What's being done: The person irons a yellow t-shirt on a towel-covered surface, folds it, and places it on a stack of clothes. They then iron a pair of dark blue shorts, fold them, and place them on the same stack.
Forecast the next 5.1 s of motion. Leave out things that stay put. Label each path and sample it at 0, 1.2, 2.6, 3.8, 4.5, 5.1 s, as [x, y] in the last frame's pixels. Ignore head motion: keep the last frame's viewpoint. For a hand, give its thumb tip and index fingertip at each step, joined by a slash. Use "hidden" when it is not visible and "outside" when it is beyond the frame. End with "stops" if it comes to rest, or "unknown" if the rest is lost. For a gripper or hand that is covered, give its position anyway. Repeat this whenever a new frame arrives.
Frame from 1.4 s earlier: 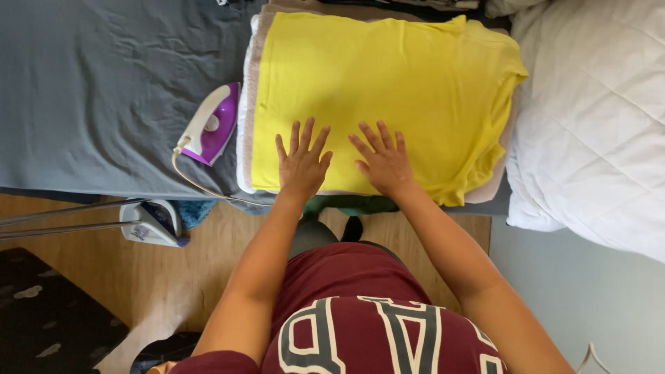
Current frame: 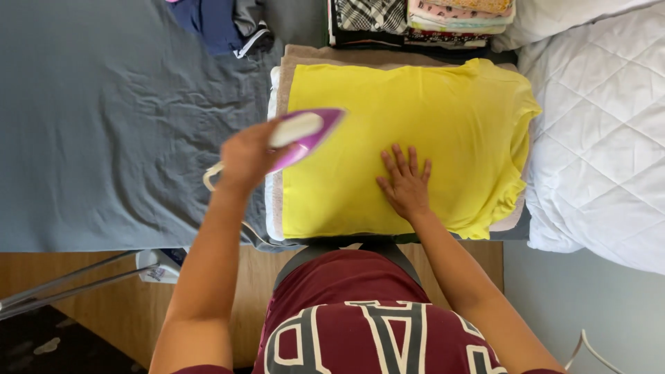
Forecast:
yellow t-shirt: [405, 149] [405, 149] [405, 149] [405, 149] [405, 149] [427, 116]
purple and white iron: [291, 140] [365, 156] [413, 178] [222, 158] [276, 139] [276, 139]
left hand: [293, 144]/[279, 123] [356, 153]/[357, 127] [401, 171]/[403, 148] [236, 152]/[216, 137] [325, 221]/[352, 203] [279, 169]/[303, 158]
right hand: [378, 179]/[383, 153] [466, 165]/[493, 151] [455, 191]/[471, 182] [337, 211]/[327, 184] [443, 215]/[423, 192] [474, 177]/[451, 158]

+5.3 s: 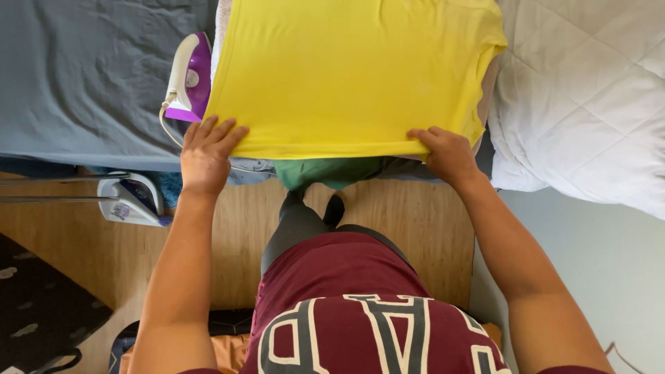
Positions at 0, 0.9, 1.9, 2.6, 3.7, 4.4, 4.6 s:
yellow t-shirt: [350, 68] [354, 95] [373, 111] [373, 111] [373, 111] [369, 126] [368, 130]
purple and white iron: [189, 80] [189, 80] [189, 80] [203, 121] [227, 70] [232, 80] [227, 89]
left hand: [221, 139]/[246, 129] [254, 61]/[255, 50] [305, 74]/[307, 54] [221, 130]/[203, 105] [250, 78]/[234, 57] [272, 91]/[256, 74] [256, 90]/[239, 81]
right hand: [434, 145]/[409, 132] [411, 66]/[401, 54] [432, 53]/[451, 35] [305, 106]/[307, 74] [364, 103]/[371, 78] [325, 54]/[331, 51] [315, 59]/[324, 58]

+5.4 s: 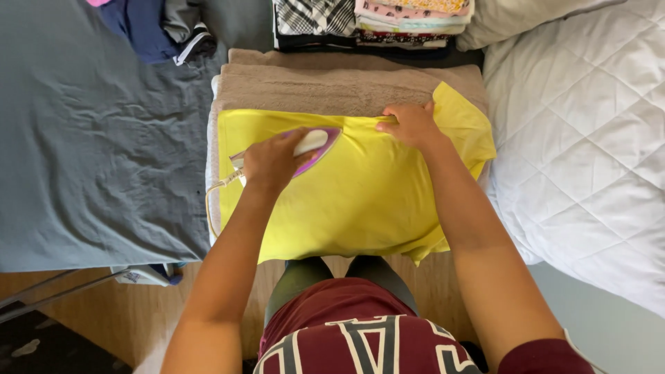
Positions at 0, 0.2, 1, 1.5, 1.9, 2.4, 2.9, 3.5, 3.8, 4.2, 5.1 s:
yellow t-shirt: [353, 185] [348, 185] [330, 184] [316, 190] [316, 188] [315, 189] [315, 188] [312, 186] [314, 183] [317, 187] [322, 195]
purple and white iron: [296, 153] [282, 153] [304, 147] [331, 166] [331, 158] [339, 152] [390, 162] [383, 158] [339, 148] [364, 143] [443, 134]
left hand: [309, 158]/[308, 132] [294, 153]/[292, 128] [316, 144]/[308, 125] [338, 167]/[338, 143] [334, 157]/[333, 132] [344, 154]/[345, 129] [396, 167]/[394, 143] [385, 165]/[385, 139] [340, 156]/[335, 131] [362, 157]/[365, 125] [437, 129]/[433, 113]
right hand: [379, 125]/[385, 118] [380, 122]/[385, 116] [378, 117]/[380, 108] [454, 138]/[460, 141] [446, 158]/[451, 146] [448, 161]/[451, 132] [446, 166]/[453, 132] [451, 162]/[450, 130] [425, 107]/[430, 97] [419, 93]/[425, 89] [450, 137]/[454, 136]

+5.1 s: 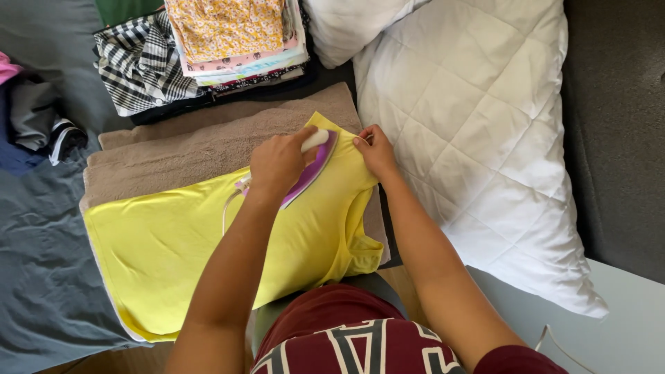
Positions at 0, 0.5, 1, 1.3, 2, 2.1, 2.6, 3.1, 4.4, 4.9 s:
yellow t-shirt: [237, 241] [232, 237] [232, 237] [232, 237] [232, 237] [232, 237] [244, 234] [254, 228] [187, 192] [251, 191]
purple and white iron: [304, 161] [252, 164] [98, 287] [72, 309] [76, 287] [76, 310] stops
left hand: [318, 148]/[314, 131] [269, 146]/[259, 122] [125, 259]/[101, 251] [107, 267]/[84, 259] [114, 255]/[92, 246] [114, 248]/[88, 241] [147, 241]/[135, 248] [122, 258]/[122, 267] outside/[20, 245] [148, 285]/[138, 279]
right hand: [355, 139]/[360, 137] [337, 146]/[344, 127] [265, 208]/[262, 176] [215, 259]/[204, 222] [190, 302]/[165, 285] [199, 283]/[179, 266] [332, 179]/[334, 167] [383, 145]/[404, 135] [439, 127]/[446, 125] [396, 190]/[407, 181]

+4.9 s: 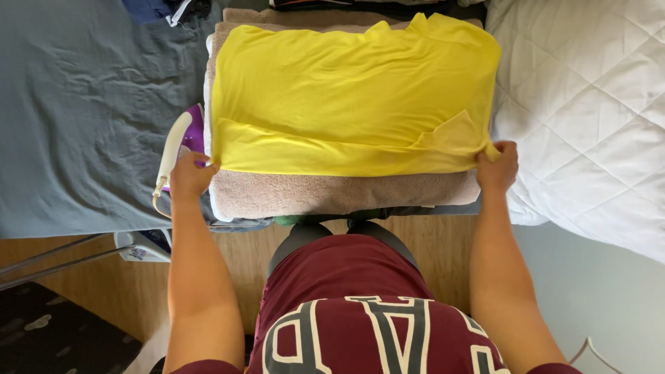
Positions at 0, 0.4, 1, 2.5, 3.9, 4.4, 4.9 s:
yellow t-shirt: [355, 99] [351, 96] [356, 105] [356, 105] [331, 118] [326, 115] [327, 113]
left hand: [216, 168]/[208, 160] [245, 146]/[247, 133] [228, 131]/[209, 127] [307, 146]/[314, 129] [392, 162]/[392, 148] [378, 154]/[375, 148] [375, 154]/[375, 143]
right hand: [480, 153]/[495, 146] [436, 139]/[428, 122] [423, 147]/[415, 129] [473, 187]/[473, 181] [442, 179]/[447, 182] [428, 164]/[436, 159] [431, 153]/[436, 146]

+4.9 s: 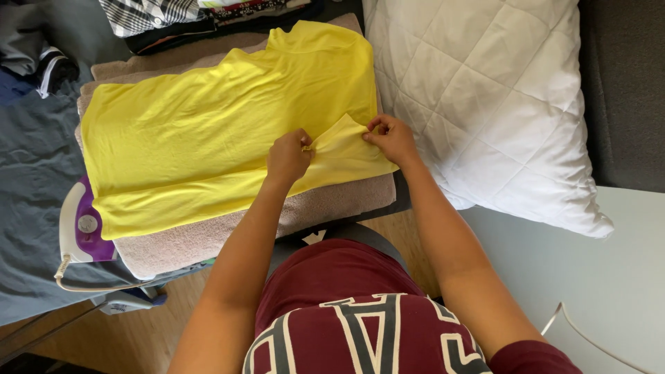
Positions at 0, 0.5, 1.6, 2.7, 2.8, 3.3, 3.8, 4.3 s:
yellow t-shirt: [237, 133] [235, 135] [227, 147] [237, 149] [236, 149] [227, 151] [233, 149] [243, 144]
left hand: [312, 156]/[309, 145] [315, 149]/[315, 143] [345, 172]/[346, 166] [304, 171]/[292, 159] [299, 165]/[288, 161] [322, 184]/[328, 178] [341, 195]/[347, 185] [230, 137]/[214, 120]
right hand: [366, 139]/[369, 131] [355, 136]/[358, 125] [363, 159]/[365, 153] [330, 199]/[328, 186] [332, 201]/[330, 191] [373, 152]/[382, 147] [370, 147]/[384, 145] [305, 141]/[302, 120]

